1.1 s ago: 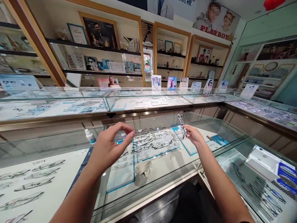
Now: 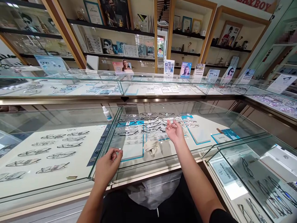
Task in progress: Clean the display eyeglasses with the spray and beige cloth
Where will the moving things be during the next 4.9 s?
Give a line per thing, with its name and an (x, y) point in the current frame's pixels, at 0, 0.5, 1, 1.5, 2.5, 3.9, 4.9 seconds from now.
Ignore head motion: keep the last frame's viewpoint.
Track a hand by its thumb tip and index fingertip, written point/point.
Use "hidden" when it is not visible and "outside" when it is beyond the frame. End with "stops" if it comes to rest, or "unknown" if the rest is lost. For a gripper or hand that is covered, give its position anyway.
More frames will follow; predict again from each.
thin metal-frame eyeglasses: (172, 126) (168, 126) (168, 127) (169, 122) (167, 113) (147, 116) (145, 115)
left hand: (122, 152)/(119, 155) (122, 152)/(119, 155) (121, 151)/(119, 155) (121, 152)/(119, 155) (119, 145)/(117, 148) (146, 118)/(144, 120) (137, 116)/(138, 115)
right hand: (173, 121)/(174, 122) (169, 122)/(170, 122) (169, 122)/(170, 122) (173, 117)/(173, 117) (170, 107)/(169, 107) (150, 114)/(152, 115) (150, 116)/(152, 118)

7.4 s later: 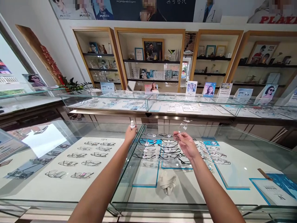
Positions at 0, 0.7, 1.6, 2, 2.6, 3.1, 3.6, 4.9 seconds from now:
thin metal-frame eyeglasses: (179, 132) (167, 140) (169, 138) (170, 137) (171, 137) (172, 137) (174, 136) (177, 133)
small white spray bottle: hidden (148, 138) (157, 144) (155, 140) (125, 136) stops
beige cloth: (168, 181) (168, 181) (168, 181) (168, 181) (168, 181) (168, 181) (168, 181) (158, 150)
right hand: (179, 136)/(179, 135) (169, 142)/(169, 143) (169, 141)/(169, 143) (171, 140)/(170, 142) (173, 139)/(172, 140) (173, 139)/(172, 140) (174, 138)/(174, 140) (178, 135)/(178, 136)

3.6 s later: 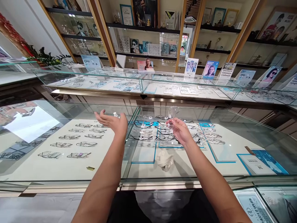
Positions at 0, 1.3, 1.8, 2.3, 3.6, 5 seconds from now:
thin metal-frame eyeglasses: (172, 118) (176, 115) (165, 120) (162, 122) (157, 129) (157, 129)
beige cloth: (165, 159) (154, 133) (152, 119) (158, 118) (163, 127) (162, 125)
left hand: (122, 115)/(106, 110) (156, 119)/(157, 121) (150, 115)/(148, 117) (155, 119)/(158, 122) (158, 120)/(159, 128) (156, 119)/(159, 125)
right hand: (172, 121)/(171, 122) (176, 118)/(176, 119) (167, 124)/(167, 126) (163, 127)/(163, 129) (158, 133)/(156, 134) (159, 132)/(158, 132)

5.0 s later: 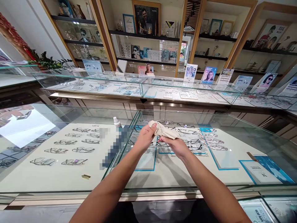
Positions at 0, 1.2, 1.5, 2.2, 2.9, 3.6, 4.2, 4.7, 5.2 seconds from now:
thin metal-frame eyeglasses: (159, 134) (170, 125) (168, 127) (170, 125) stops
beige cloth: (164, 131) (168, 136) (167, 138) (168, 144) (170, 143) (165, 146) (165, 147) (166, 148) (167, 145)
left hand: (158, 124)/(161, 131) (170, 135)/(167, 144) (169, 134)/(171, 138) (170, 136)/(173, 131) (171, 138)/(173, 132) (167, 131)/(170, 135) (166, 131)/(170, 135) (166, 131)/(171, 136) (165, 129)/(170, 134)
right hand: (162, 138)/(160, 138) (173, 128)/(170, 129) (169, 130)/(167, 131) (170, 128)/(170, 130) (170, 129)/(170, 130) (168, 131)/(169, 133) (169, 130)/(170, 132) (169, 129)/(169, 131) (171, 128)/(170, 130)

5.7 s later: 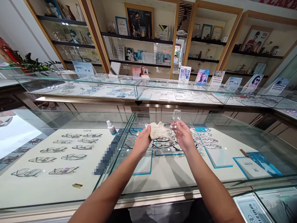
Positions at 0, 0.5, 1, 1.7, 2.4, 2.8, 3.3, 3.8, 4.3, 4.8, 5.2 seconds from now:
thin metal-frame eyeglasses: (176, 121) (178, 120) (178, 119) (161, 131) (162, 128) (163, 108) (162, 99) stops
beige cloth: (161, 132) (164, 152) (167, 176) stops
right hand: (177, 123)/(176, 125) (180, 122)/(179, 125) (179, 122)/(178, 125) (169, 130)/(167, 134) (169, 131)/(173, 121) (174, 114)/(178, 105) (175, 105)/(180, 96) (174, 104)/(179, 96) (175, 104)/(179, 96) (175, 104)/(179, 96) (177, 105)/(181, 95)

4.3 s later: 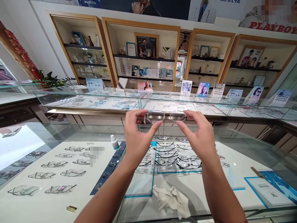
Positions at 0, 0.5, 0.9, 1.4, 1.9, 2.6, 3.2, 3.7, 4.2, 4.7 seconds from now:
left hand: (160, 121)/(148, 112) (161, 122)/(148, 113) (161, 122)/(148, 112) (160, 121)/(146, 113) (161, 123)/(147, 113) (160, 121)/(146, 111) (160, 121)/(143, 112) (160, 121)/(145, 111) (161, 122)/(149, 110) (166, 127)/(162, 115)
right hand: (179, 122)/(182, 113) (180, 122)/(183, 113) (181, 122)/(185, 113) (179, 122)/(183, 114) (190, 113)/(185, 114) (188, 114)/(186, 113) (188, 114)/(185, 112) (188, 113)/(182, 111) (187, 115)/(183, 111) (177, 123)/(173, 123)

